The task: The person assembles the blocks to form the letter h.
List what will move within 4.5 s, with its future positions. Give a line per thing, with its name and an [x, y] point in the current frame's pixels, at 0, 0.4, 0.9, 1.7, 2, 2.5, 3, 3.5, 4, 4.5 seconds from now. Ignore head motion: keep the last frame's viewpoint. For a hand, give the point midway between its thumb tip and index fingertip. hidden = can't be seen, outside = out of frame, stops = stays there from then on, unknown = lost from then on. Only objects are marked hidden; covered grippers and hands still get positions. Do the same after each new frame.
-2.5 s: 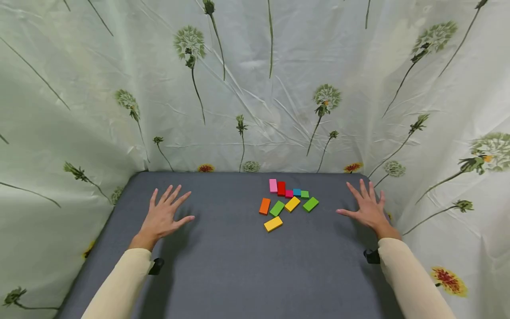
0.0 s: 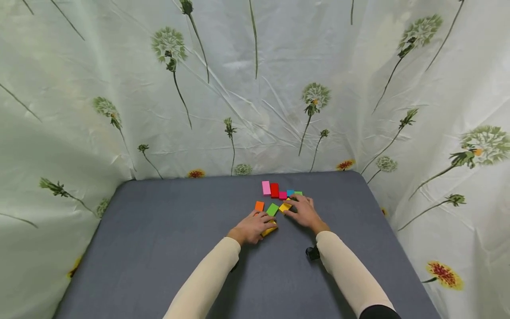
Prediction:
yellow rectangular block: [269, 229] [269, 229] [269, 229] [269, 229] [269, 228] [270, 227] [255, 226] [232, 232] [221, 246] [216, 251]
left hand: [268, 234] [268, 233] [268, 232] [268, 233] [268, 233] [271, 231] [257, 228] [234, 236] [222, 250] [218, 255]

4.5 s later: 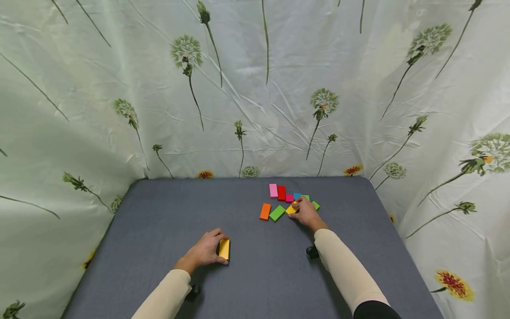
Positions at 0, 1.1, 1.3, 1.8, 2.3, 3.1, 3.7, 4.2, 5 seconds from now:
yellow rectangular block: [292, 208] [292, 208] [292, 208] [292, 208] [292, 208] [293, 208] [279, 207] [251, 210] [225, 228]
right hand: [289, 211] [289, 211] [289, 211] [289, 211] [289, 211] [290, 212] [275, 211] [246, 215] [221, 231]

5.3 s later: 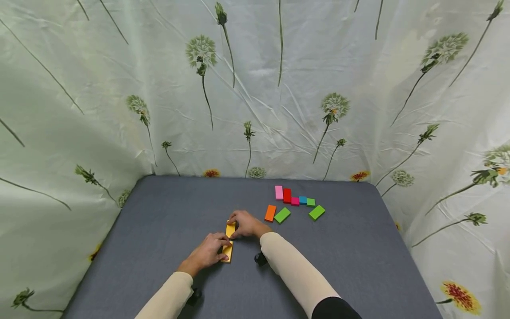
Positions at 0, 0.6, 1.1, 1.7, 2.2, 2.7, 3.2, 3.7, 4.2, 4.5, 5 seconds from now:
orange rectangular block: [270, 213] [270, 213] [270, 213] [270, 213] [270, 213] [270, 213] [270, 213] [270, 213] [270, 213] [270, 214] [246, 210]
right hand: [226, 232] [225, 234] [225, 234] [224, 233] [224, 233] [226, 230] [259, 215] [265, 216] [266, 217] [265, 216] [242, 211]

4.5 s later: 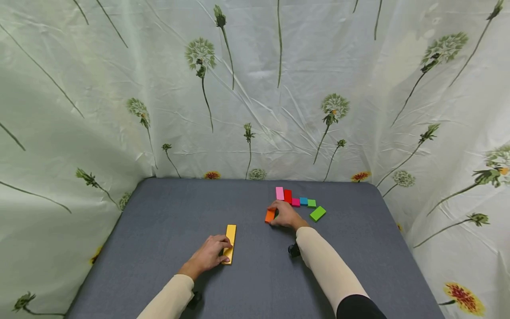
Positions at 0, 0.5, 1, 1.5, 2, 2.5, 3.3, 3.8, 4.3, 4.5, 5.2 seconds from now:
orange rectangular block: [270, 215] [246, 211] [234, 216] stops
green rectangular block: [283, 216] [283, 216] [283, 216] [283, 216] [283, 216] [283, 216] [283, 216] [283, 217] [282, 216] [282, 215] [269, 211]
right hand: [266, 218] [243, 213] [229, 217] [227, 217] [227, 218] [245, 213] [277, 220] [277, 221] [278, 220] [278, 220] [266, 214]

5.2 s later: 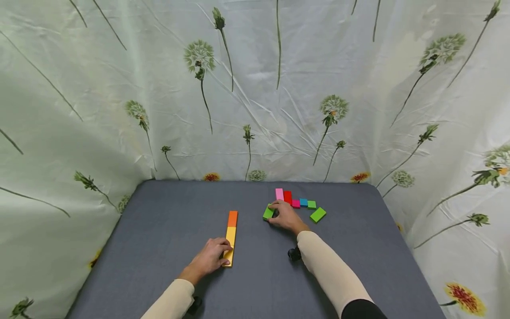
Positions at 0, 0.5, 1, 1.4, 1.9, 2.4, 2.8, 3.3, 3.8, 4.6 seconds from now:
green rectangular block: [269, 213] [243, 202] [234, 202] stops
right hand: [266, 215] [240, 206] [230, 205] [231, 208] [230, 207] [229, 206] [228, 206] [229, 205] [245, 199] [273, 197]

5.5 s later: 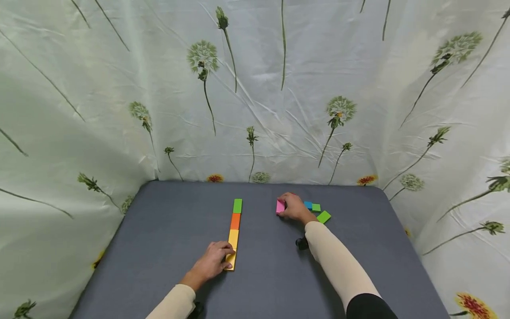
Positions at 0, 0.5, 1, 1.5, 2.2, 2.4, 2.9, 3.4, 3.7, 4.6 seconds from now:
light pink rectangular block: [280, 206] [280, 221] [277, 240] [276, 254] [276, 258] stops
right hand: [277, 207] [274, 224] [272, 242] [270, 256] [271, 260] [271, 262] [272, 263] [280, 231] [287, 206] [288, 202]

